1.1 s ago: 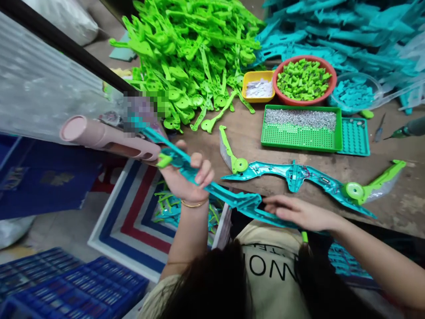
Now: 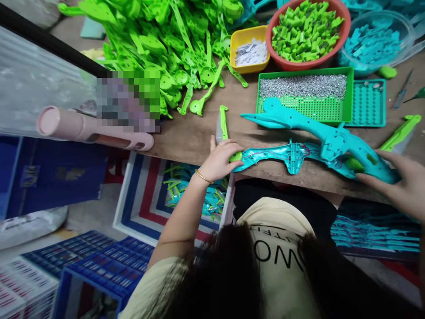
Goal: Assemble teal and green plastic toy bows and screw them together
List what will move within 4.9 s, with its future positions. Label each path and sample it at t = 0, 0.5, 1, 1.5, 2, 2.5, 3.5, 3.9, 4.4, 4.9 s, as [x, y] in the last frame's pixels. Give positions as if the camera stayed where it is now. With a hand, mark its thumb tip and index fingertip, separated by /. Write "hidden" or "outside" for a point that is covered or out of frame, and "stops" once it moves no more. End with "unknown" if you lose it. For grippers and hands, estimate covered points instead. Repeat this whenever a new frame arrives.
teal bow cover shell: [335, 142] [306, 151] [295, 155] [295, 152] [295, 153] [298, 149] [315, 155] [308, 154] [308, 151] [311, 151]
teal bow body with green limbs: [294, 156] [292, 163] [291, 162] [294, 159] [290, 157] [290, 153] [313, 159] [302, 158] stops
left hand: [243, 163]/[245, 151] [213, 160]/[215, 165] [206, 157]/[221, 167] [220, 162]/[219, 167] [217, 148]/[213, 142] [367, 155]/[344, 150] [380, 180]/[344, 169] [371, 175]/[361, 159] [382, 167]/[359, 157] [377, 157]/[351, 154]
right hand: [362, 174]/[370, 152] [350, 167]/[345, 141] [339, 168]/[334, 144] [330, 162]/[326, 142] [331, 165]/[329, 145] [378, 158]/[381, 149] [363, 205]/[363, 194] [380, 197]/[362, 190] [377, 187]/[361, 184] [391, 178]/[372, 174]

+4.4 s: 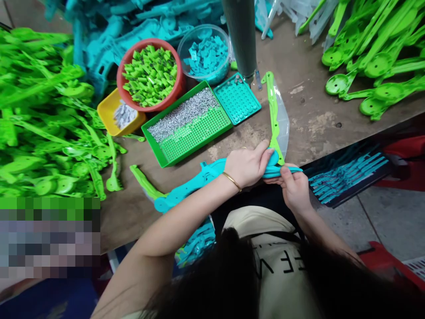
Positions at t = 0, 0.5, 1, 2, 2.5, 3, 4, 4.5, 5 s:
teal bow cover shell: [212, 174] [214, 171] [226, 167] [221, 162] [216, 167] [212, 174] [205, 174] [202, 176] [205, 172]
teal bow body with green limbs: [212, 178] [214, 176] [225, 172] [219, 168] [213, 174] [210, 181] [203, 180] [199, 183] [203, 179]
left hand: [272, 151]/[264, 144] [264, 144]/[256, 146] [221, 148]/[222, 154] [212, 170]/[207, 177] [207, 177]/[206, 184] [198, 184]/[198, 189] [187, 178]/[190, 178] stops
right hand: [281, 167]/[277, 166] [281, 157]/[277, 155] [299, 144]/[290, 146] [204, 205]/[216, 201] [184, 223]/[197, 216] [221, 167]/[226, 160] [194, 63]/[196, 63] [185, 49]/[186, 50] [219, 122]/[224, 116]

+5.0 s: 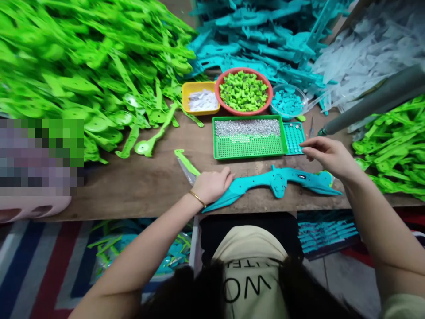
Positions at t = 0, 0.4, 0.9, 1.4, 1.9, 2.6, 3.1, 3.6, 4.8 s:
teal bow cover shell: [278, 181] [280, 181] [282, 181] [281, 179] [281, 179] [286, 182] [286, 186] [270, 180] [270, 180]
teal bow body with green limbs: [278, 185] [280, 185] [282, 185] [282, 183] [281, 183] [287, 186] [286, 190] [272, 184] [272, 184]
dark electric screwdriver: [375, 100] [375, 100] [375, 100] [375, 100] [375, 100] [375, 100] [375, 100] [304, 97] [215, 110]
small teal plastic cap: [302, 147] [306, 171] [300, 174] [303, 173] hidden hidden hidden hidden hidden
left hand: [233, 176]/[225, 176] [233, 175]/[224, 176] [232, 174]/[223, 175] [232, 175]/[223, 176] [231, 176]/[222, 176] [234, 176]/[225, 178] [241, 176]/[236, 179] [206, 160]/[195, 149] [208, 160]/[207, 159]
right hand: [301, 151]/[299, 148] [306, 172]/[307, 169] [300, 176]/[300, 177] [303, 172]/[300, 174] [299, 177]/[293, 172] [286, 175]/[280, 168] [341, 150]/[360, 138] [274, 103]/[289, 83] [212, 115]/[223, 110]

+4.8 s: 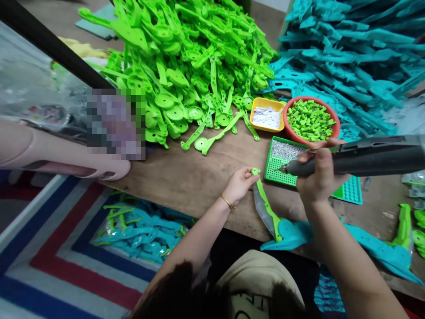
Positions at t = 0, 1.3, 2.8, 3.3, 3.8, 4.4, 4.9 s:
dark electric screwdriver: [362, 158] [347, 150] hidden [350, 152] [355, 202] [343, 208] [362, 160]
left hand: [263, 176]/[257, 173] [263, 185]/[254, 174] [270, 195]/[257, 185] [276, 206]/[257, 186] stops

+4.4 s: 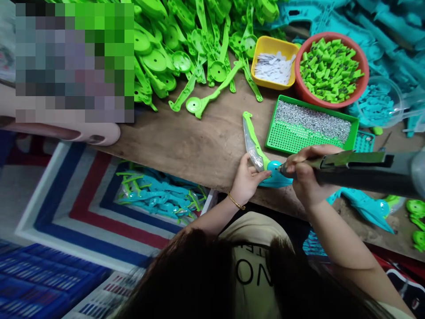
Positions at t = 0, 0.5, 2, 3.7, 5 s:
dark electric screwdriver: [362, 170] [392, 115] [353, 167] hidden [398, 189]
left hand: [276, 172]/[258, 155] [274, 173]/[257, 156] [268, 167]/[258, 158] [262, 180]/[247, 178] [295, 183]/[295, 166]
right hand: [297, 165]/[313, 151] [361, 101]/[384, 95] [310, 155]/[331, 137] unknown

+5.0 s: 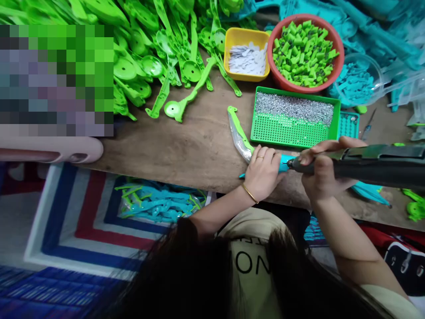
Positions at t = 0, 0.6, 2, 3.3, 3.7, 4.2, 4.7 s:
teal bow cover shell: [312, 171] [304, 166] [301, 167] [297, 166] stops
teal bow body with green limbs: [312, 175] [304, 170] [301, 172] [297, 170] stops
dark electric screwdriver: [369, 166] [386, 90] hidden [413, 147] [374, 142] [393, 121] [382, 124]
left hand: [284, 173]/[282, 157] [274, 173]/[267, 154] [279, 169]/[275, 160] [296, 185]/[286, 152] stops
right hand: [317, 159]/[344, 142] [345, 81]/[360, 73] unknown

